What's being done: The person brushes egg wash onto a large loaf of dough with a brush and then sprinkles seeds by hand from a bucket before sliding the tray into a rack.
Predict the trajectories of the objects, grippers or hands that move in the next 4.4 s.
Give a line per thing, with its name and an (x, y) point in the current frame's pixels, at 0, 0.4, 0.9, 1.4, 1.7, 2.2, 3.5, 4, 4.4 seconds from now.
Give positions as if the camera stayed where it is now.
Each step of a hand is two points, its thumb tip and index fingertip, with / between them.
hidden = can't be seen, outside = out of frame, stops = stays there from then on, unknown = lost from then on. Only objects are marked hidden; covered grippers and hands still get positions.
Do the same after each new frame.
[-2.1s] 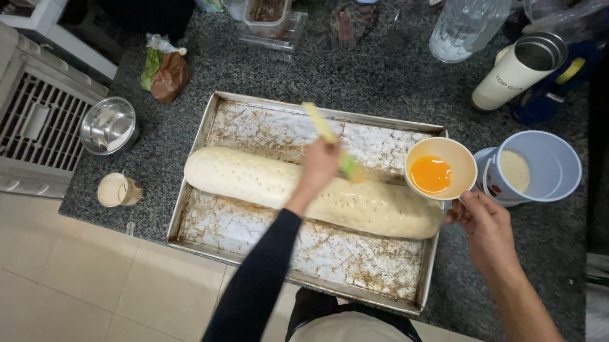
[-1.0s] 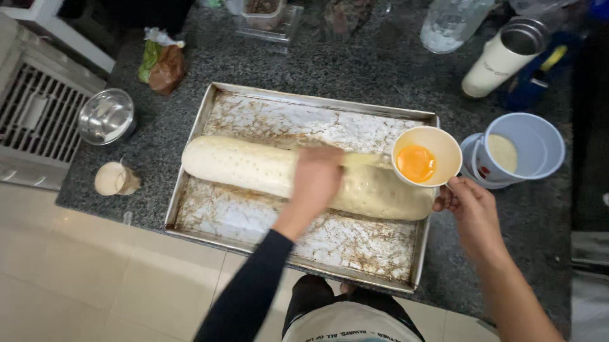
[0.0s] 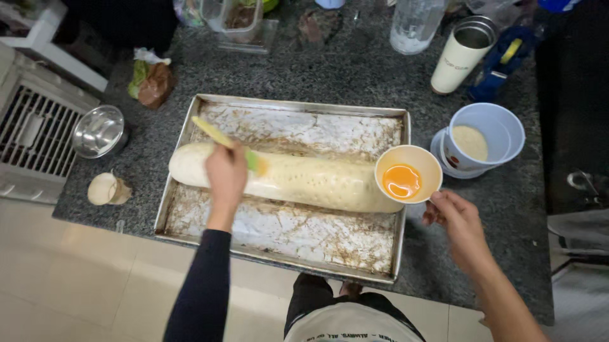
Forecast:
yellow and green pastry brush: (231, 145) (283, 162) (279, 157) (251, 172) (196, 132) (139, 120) (245, 153) (195, 136) (155, 122)
cream cup of egg wash: (408, 175) (367, 176) (315, 178) (292, 175) (319, 157) (317, 131) (301, 130) (317, 135) (335, 144)
left hand: (243, 143)/(243, 145) (294, 165)/(294, 159) (289, 163)/(286, 160) (255, 171)/(251, 158) (216, 134)/(219, 130) (161, 130)/(160, 135) (230, 150)/(235, 144) (216, 140)/(217, 137) (176, 123)/(178, 125)
right hand: (435, 196)/(428, 208) (396, 193)/(392, 208) (343, 193)/(345, 209) (321, 190)/(322, 204) (346, 175)/(343, 188) (338, 153)/(333, 163) (321, 150)/(315, 159) (337, 156)/(332, 167) (354, 168)/(349, 175)

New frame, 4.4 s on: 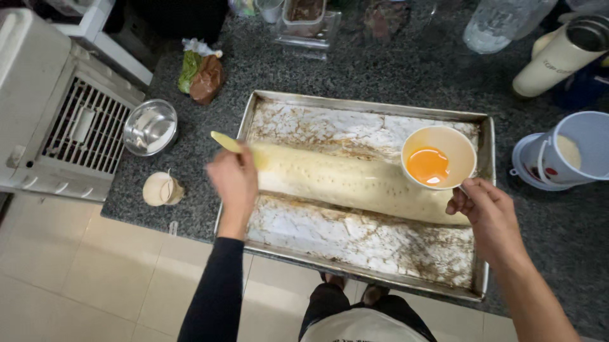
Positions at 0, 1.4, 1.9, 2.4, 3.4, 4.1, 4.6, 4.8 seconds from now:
yellow and green pastry brush: (237, 148) hidden (240, 161) (355, 176) (307, 186) (237, 181) (262, 193) (214, 161)
cream cup of egg wash: (439, 159) (467, 171) (453, 184) (398, 190) (361, 188) (361, 159) (345, 146) (343, 144)
left hand: (260, 147)/(259, 149) (344, 181)/(347, 171) (263, 162)/(260, 164) (374, 182)/(373, 175) (317, 183)/(311, 177) (244, 189)/(242, 178) (253, 192)/(253, 185) (231, 170)/(230, 172)
right hand: (467, 184)/(459, 192) (499, 195)/(489, 208) (486, 207)/(475, 217) (433, 209)/(429, 224) (398, 202)/(398, 219) (391, 178)/(387, 192) (373, 165)/(367, 175) (368, 164)/(364, 174)

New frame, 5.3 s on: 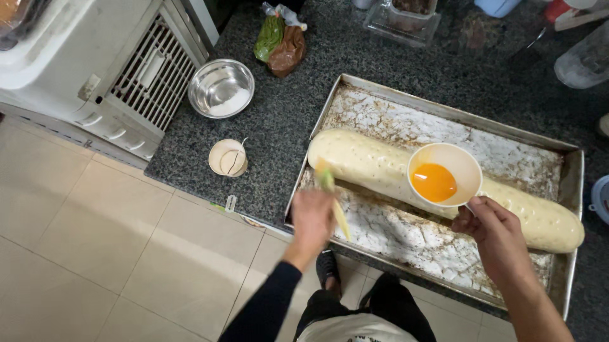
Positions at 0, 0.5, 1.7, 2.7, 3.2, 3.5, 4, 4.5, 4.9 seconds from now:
yellow and green pastry brush: (332, 198) (371, 228) (317, 171) (392, 194) (428, 193) (424, 198) (375, 213) (361, 226) (317, 215)
cream cup of egg wash: (444, 175) (457, 181) (487, 196) (447, 206) (415, 207) (414, 209) (458, 196) (509, 196) (512, 198)
left hand: (336, 210)/(338, 198) (361, 227)/(366, 219) (328, 172)/(329, 169) (406, 197)/(405, 192) (440, 199)/(423, 204) (434, 202)/(419, 205) (390, 215)/(389, 209) (368, 236)/(372, 225) (331, 216)/(331, 210)
right hand: (475, 202)/(464, 211) (490, 208)/(480, 217) (519, 221)/(510, 231) (479, 224)/(471, 240) (446, 225)/(444, 243) (447, 226)/(444, 246) (491, 220)/(481, 232) (546, 222)/(533, 231) (550, 224)/(536, 234)

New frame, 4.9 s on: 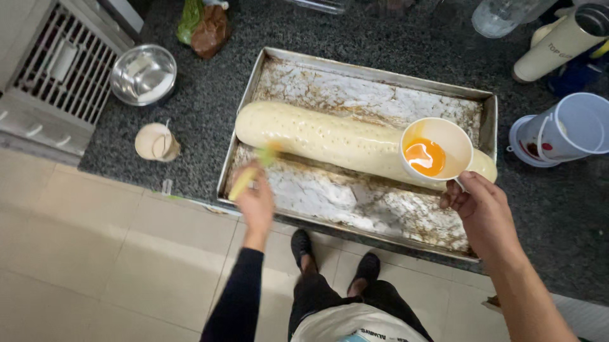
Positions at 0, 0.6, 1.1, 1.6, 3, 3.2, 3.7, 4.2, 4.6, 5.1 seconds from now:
yellow and green pastry brush: (254, 169) (237, 149) (245, 162) (298, 168) (311, 160) (352, 162) (391, 129) (363, 124) (330, 103) (274, 130)
cream cup of egg wash: (436, 149) (435, 154) (441, 154) (454, 155) (425, 160) (421, 163) (383, 165) (371, 160) (376, 150) (435, 143)
left hand: (268, 170)/(268, 165) (256, 157)/(256, 148) (265, 163)/(263, 158) (303, 173)/(304, 165) (305, 168)/(308, 155) (358, 164)/(361, 158) (405, 143)/(395, 144) (376, 137)/(364, 137) (345, 105)/(340, 104) (275, 127)/(274, 127)
right hand: (467, 174)/(454, 183) (464, 178)/(455, 186) (470, 178)/(458, 187) (482, 178)/(470, 187) (452, 182)/(443, 192) (450, 185)/(441, 196) (415, 187)/(411, 207) (402, 178)/(399, 199) (409, 173)/(401, 189) (461, 173)/(449, 183)

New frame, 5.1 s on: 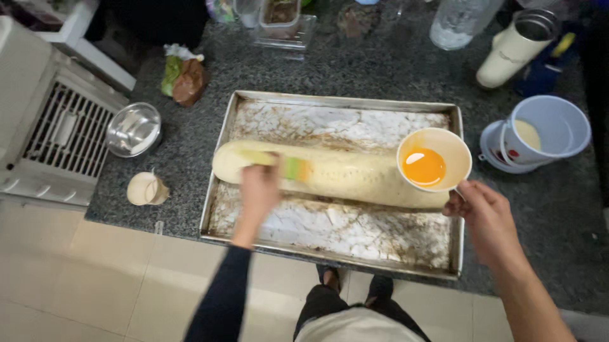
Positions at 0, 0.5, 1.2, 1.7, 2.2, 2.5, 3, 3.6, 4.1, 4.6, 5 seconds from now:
yellow and green pastry brush: (278, 164) (376, 204) (277, 176) (313, 175) (366, 181) (211, 140) (240, 137) (285, 174) (401, 223) (441, 218) (429, 211)
cream cup of egg wash: (434, 161) (431, 166) (441, 170) (440, 168) (439, 170) (423, 167) (409, 163) (416, 163) (452, 182) (491, 208) (489, 220)
left hand: (279, 162)/(278, 161) (369, 209)/(374, 196) (286, 179)/(287, 174) (313, 179)/(317, 174) (357, 194)/(360, 182) (225, 141)/(223, 148) (247, 132)/(244, 136) (280, 177)/(277, 169) (388, 231)/(397, 216) (447, 222)/(453, 207) (447, 223)/(461, 213)
right hand: (464, 187)/(454, 198) (459, 188)/(449, 200) (469, 192)/(459, 203) (470, 191)/(461, 203) (467, 191)/(456, 202) (448, 187)/(439, 198) (430, 183)/(421, 193) (437, 184)/(425, 193) (487, 209)/(477, 219) (538, 239)/(528, 250) (538, 247)/(528, 258)

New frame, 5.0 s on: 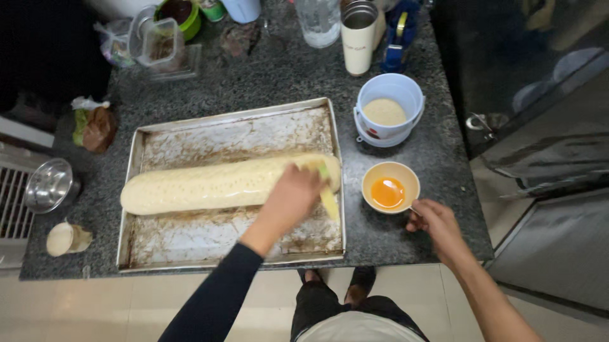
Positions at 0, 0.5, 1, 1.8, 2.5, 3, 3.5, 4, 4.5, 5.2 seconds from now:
yellow and green pastry brush: (325, 188) (339, 195) (341, 193) (342, 203) (423, 202) (416, 180) stops
cream cup of egg wash: (390, 187) (393, 190) (398, 189) (399, 191) (416, 183) stops
light blue bucket of seeds: (389, 107) (389, 107) (389, 107) (389, 107) (389, 107) (389, 107) (367, 88) (281, 118) (239, 130) (308, 180)
left hand: (314, 194)/(325, 183) (334, 199)/(340, 194) (342, 194)/(339, 192) (347, 208)/(360, 193) (415, 219)/(445, 197) (349, 188)/(376, 152) (256, 134)/(260, 115) (248, 112)/(260, 101) (255, 145)/(255, 144) (237, 96)/(247, 94)
right hand: (415, 201)/(411, 212) (420, 205)/(415, 218) (424, 205)/(418, 215) (423, 204)/(419, 211) (467, 208)/(474, 209) (406, 108)/(403, 118) (386, 94)/(387, 104) (302, 129)/(308, 145) (259, 141)/(266, 157) (323, 205)/(318, 219)

